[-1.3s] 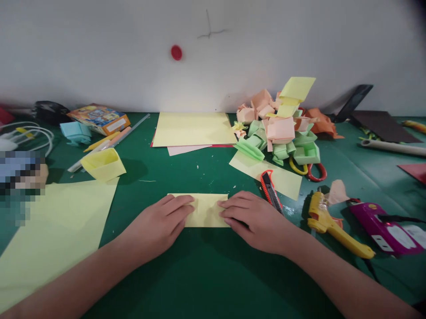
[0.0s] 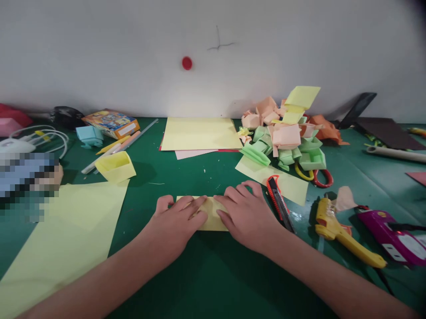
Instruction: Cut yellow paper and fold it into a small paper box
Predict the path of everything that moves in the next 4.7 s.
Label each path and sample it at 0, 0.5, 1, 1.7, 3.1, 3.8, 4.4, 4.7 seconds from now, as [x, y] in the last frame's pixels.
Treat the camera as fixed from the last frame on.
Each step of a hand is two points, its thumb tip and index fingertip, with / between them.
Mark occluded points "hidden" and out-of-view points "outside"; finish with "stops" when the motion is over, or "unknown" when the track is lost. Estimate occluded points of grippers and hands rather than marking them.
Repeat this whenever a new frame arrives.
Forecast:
small yellow paper square: [207, 214] [208, 214] [208, 213] [207, 213] [207, 209] [205, 208] [209, 202] [209, 201]
left hand: [177, 222]/[197, 221] [174, 221]/[197, 223] [177, 219]/[197, 220] [168, 207]/[177, 201] [179, 205]/[188, 175] [201, 226]/[212, 219] [202, 242]/[213, 217] [205, 240]/[214, 212]
right hand: [221, 208]/[216, 201] [243, 197]/[240, 207] [232, 205]/[224, 202] [234, 205]/[223, 200] [236, 200]/[230, 199] [249, 199]/[214, 185] [233, 220]/[219, 215] [230, 214]/[223, 206]

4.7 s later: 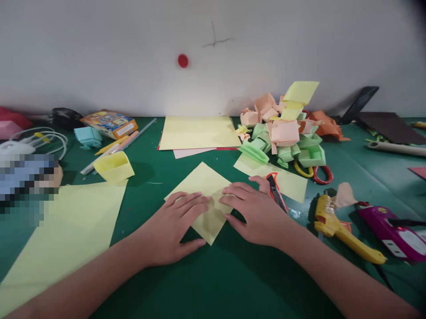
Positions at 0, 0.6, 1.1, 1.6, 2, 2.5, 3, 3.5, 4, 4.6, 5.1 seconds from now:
left hand: [203, 239]/[212, 210] [201, 234]/[210, 218] [195, 228]/[206, 229] [193, 214]/[198, 212] [192, 216]/[199, 216] [194, 224]/[201, 222] [179, 226]/[189, 227] [172, 225]/[186, 228] [172, 226]/[187, 230] [171, 226]/[187, 229] [184, 227]/[192, 224]
right hand: [227, 212]/[221, 205] [217, 232]/[221, 222] [221, 229]/[219, 230] [218, 222]/[207, 209] [215, 226]/[204, 212] [215, 225]/[203, 210] [215, 224]/[202, 210] [215, 223]/[202, 210] [213, 232]/[195, 217] [229, 226]/[213, 223] [239, 224]/[224, 223]

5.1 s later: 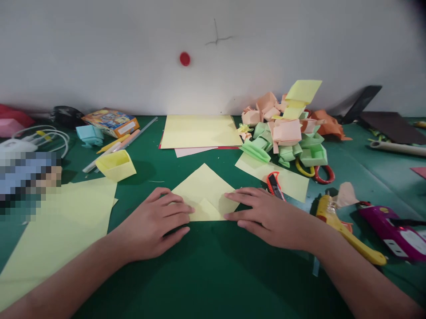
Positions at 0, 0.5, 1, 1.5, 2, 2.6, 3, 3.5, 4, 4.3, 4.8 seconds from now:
left hand: [186, 224]/[194, 222] [189, 218]/[197, 212] [200, 232]/[208, 226] [200, 233]/[208, 232] [200, 240]/[213, 237] [197, 248]/[212, 238] [195, 247]/[214, 238] [197, 244]/[213, 239] stops
right hand: [241, 222]/[226, 221] [243, 221]/[227, 212] [226, 220]/[220, 219] [214, 207]/[211, 202] [212, 205]/[211, 203] [214, 205]/[211, 201] [214, 205]/[211, 201] [219, 223]/[212, 217] [232, 224]/[227, 229] [245, 207]/[242, 218] [249, 204]/[245, 214]

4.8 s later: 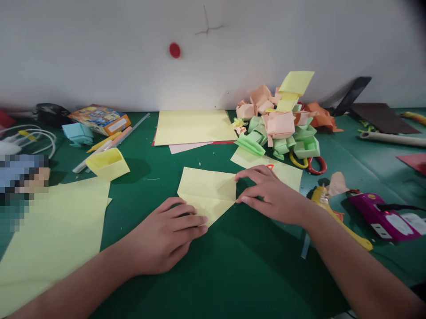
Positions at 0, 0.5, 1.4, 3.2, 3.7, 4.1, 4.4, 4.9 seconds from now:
small yellow paper square: [207, 194] [204, 191] [205, 192] [211, 200] [213, 207] [215, 209] [214, 210] [210, 207]
left hand: [194, 238]/[211, 232] [194, 234]/[208, 228] [194, 231]/[210, 227] [189, 227]/[195, 232] [192, 224]/[198, 223] [188, 218]/[200, 216] [196, 223]/[202, 217] [198, 227]/[203, 215]
right hand: [245, 197]/[241, 207] [240, 207]/[238, 209] [240, 202]/[239, 204] unknown

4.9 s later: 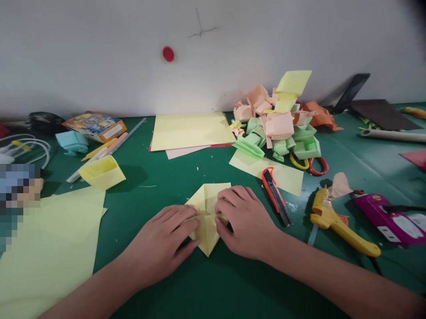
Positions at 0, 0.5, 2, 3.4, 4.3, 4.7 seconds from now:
left hand: [197, 237]/[202, 224] [197, 240]/[202, 228] [189, 266]/[212, 259] [188, 270]/[213, 258] [185, 264]/[207, 259] [182, 256]/[193, 259]
right hand: [219, 218]/[220, 219] [221, 218]/[221, 218] [220, 217]/[220, 217] [232, 230]/[227, 236] [245, 200]/[231, 186] [240, 205]/[228, 198]

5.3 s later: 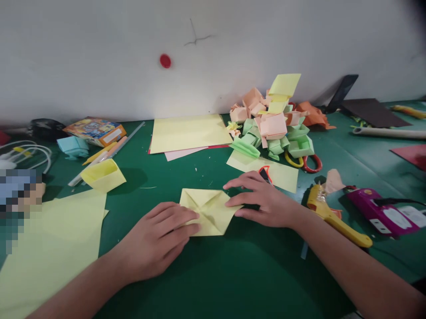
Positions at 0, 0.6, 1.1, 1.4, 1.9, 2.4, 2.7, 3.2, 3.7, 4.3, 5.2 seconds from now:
small yellow paper square: [206, 212] [207, 217] [207, 219] [207, 221] [207, 223] [207, 226] [207, 225] [206, 219] stops
left hand: [183, 234]/[199, 229] [176, 221]/[192, 221] [200, 249]/[204, 232] [201, 248]/[203, 237] [197, 249]/[208, 242] [204, 261]/[205, 241] [205, 260]/[205, 240] [199, 244]/[204, 242] [196, 235]/[200, 233] [194, 243]/[200, 243] [183, 261]/[194, 255]
right hand: [236, 211]/[229, 207] [235, 244]/[211, 214] [232, 250]/[214, 225] [230, 253]/[215, 225] [227, 247]/[225, 241] [225, 255]/[224, 246] [225, 251]/[229, 249] [222, 264]/[220, 246] [219, 226]/[218, 227] stops

